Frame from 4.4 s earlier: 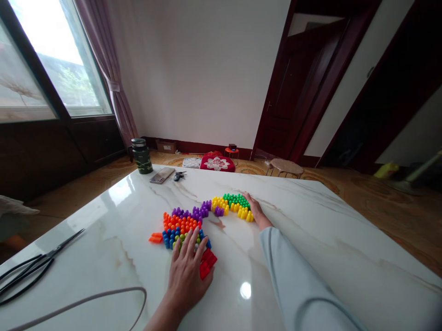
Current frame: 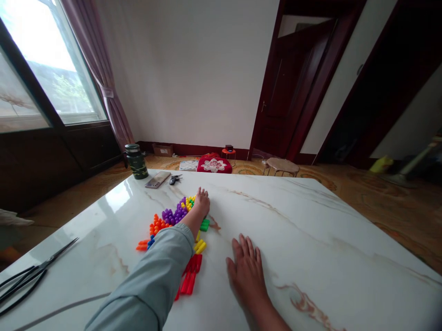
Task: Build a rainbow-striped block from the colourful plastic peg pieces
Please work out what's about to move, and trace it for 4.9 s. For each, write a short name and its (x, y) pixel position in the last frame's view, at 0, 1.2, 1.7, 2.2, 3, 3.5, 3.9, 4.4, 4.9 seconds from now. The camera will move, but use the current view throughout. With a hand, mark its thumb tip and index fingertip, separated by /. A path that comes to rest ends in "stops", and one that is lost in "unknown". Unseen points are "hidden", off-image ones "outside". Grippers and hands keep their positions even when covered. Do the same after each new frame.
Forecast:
pile of colourful plastic peg pieces: (178, 221) (176, 238) (176, 238) (187, 215) (197, 214) (196, 216) (197, 219) (199, 227) (202, 234)
left hand: (209, 204)/(211, 200) outside/(221, 305) (134, 241)/(127, 235) (190, 229)/(188, 223) (204, 220)/(205, 213) (188, 214)/(194, 210) (193, 220)/(196, 217) (183, 204)/(176, 200) (202, 225)/(199, 203)
right hand: (231, 259)/(233, 241) (231, 258)/(234, 241) (223, 232)/(226, 224) (197, 228)/(202, 216) (208, 223)/(214, 208) (213, 217)/(217, 205) (220, 217)/(215, 215) (208, 198)/(214, 196) (203, 217)/(207, 200)

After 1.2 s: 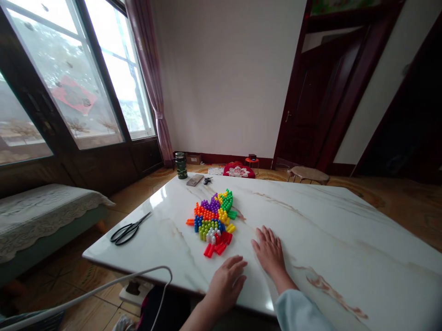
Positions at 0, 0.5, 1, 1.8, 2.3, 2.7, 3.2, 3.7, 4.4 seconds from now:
pile of colourful plastic peg pieces: (214, 219) (214, 219) (221, 204) (228, 204) (228, 204) (228, 208) (228, 218) (231, 223) (232, 219)
left hand: (241, 277)/(248, 263) (188, 215)/(182, 212) (223, 214)/(221, 210) (234, 208)/(234, 203) (224, 200)/(227, 198) (227, 206)/(229, 204) (217, 197)/(211, 194) (231, 214)/(229, 198) (235, 199)/(233, 189)
right hand: (255, 241)/(258, 229) (249, 219)/(251, 216) (229, 213)/(232, 207) (237, 211)/(242, 201) (241, 204)/(244, 196) (247, 206)/(243, 206) (236, 195)/(240, 194) (232, 208)/(235, 196) (238, 195)/(235, 185)

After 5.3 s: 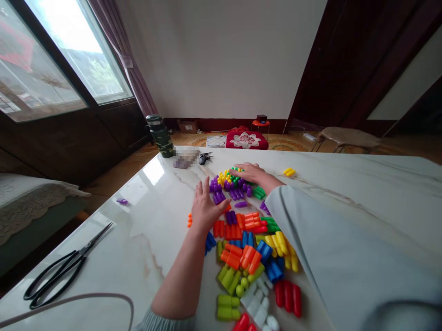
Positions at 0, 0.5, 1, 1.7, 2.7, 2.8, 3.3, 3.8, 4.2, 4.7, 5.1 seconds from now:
pile of colourful plastic peg pieces: (247, 241) (254, 238) (248, 236) (247, 233) (246, 239) (246, 237) (245, 231) (245, 224) (245, 223) (246, 216) (248, 225)
yellow peg piece: (289, 172) (289, 172) (289, 172) (267, 175) hidden hidden hidden hidden hidden hidden hidden
left hand: (228, 199)/(208, 177) (217, 188)/(212, 179) (153, 187)/(147, 189) (219, 183)/(221, 178) (218, 183)/(222, 179) (219, 183)/(222, 182) outside/(235, 268) outside/(258, 316) outside/(257, 312) (247, 237)/(248, 207) (249, 212)/(257, 192)
right hand: (230, 172)/(236, 165) (267, 184)/(265, 176) (281, 177)/(294, 166) (271, 179)/(267, 174) (253, 214)/(244, 205) (279, 276)/(272, 241) outside/(286, 282) outside/(252, 306) (255, 330)/(249, 295) (274, 254)/(273, 229) (300, 240)/(294, 223)

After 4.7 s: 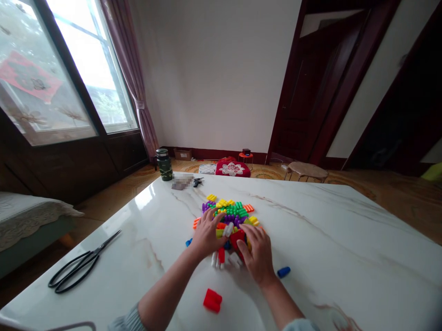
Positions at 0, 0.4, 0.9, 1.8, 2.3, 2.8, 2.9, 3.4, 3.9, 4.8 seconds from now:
pile of colourful plastic peg pieces: (227, 225) (229, 234) (229, 234) (226, 233) (229, 235) stops
left hand: (224, 235)/(226, 214) (228, 221)/(234, 207) (229, 221)/(236, 212) (225, 218)/(230, 211) (239, 228)/(235, 230) (236, 220)/(238, 217) (222, 214)/(225, 206) (215, 213)/(217, 209) (210, 232)/(202, 218) (228, 194)/(223, 188)
right hand: (238, 239)/(239, 225) (255, 232)/(254, 224) (251, 231)/(248, 227) (248, 232)/(247, 222) (252, 228)/(251, 222) (247, 230)/(249, 218) (248, 230)/(252, 215) (243, 232)/(243, 222) (256, 228)/(255, 222) (270, 224)/(267, 222)

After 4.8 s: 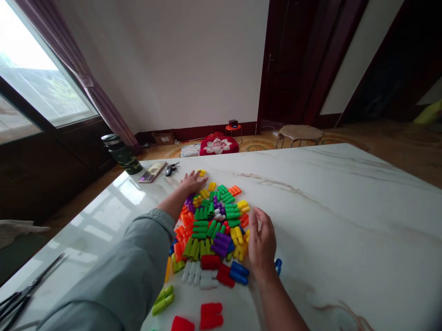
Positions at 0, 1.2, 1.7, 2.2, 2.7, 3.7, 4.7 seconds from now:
pile of colourful plastic peg pieces: (211, 230) (206, 231) (206, 231) (206, 231) (206, 236) (202, 244) (202, 244)
orange peg piece: (235, 190) (235, 190) (235, 190) (235, 190) (235, 190) (234, 193) (245, 196)
left hand: (207, 179)/(201, 172) outside/(155, 275) (178, 323)/(156, 271) (181, 312)/(160, 264) (169, 255)/(169, 238) unknown
right hand: (254, 215)/(253, 209) (289, 295)/(296, 264) (289, 311)/(297, 277) (290, 312)/(299, 278) (255, 238)/(269, 220) (235, 188)/(240, 183) (241, 197)/(249, 198)

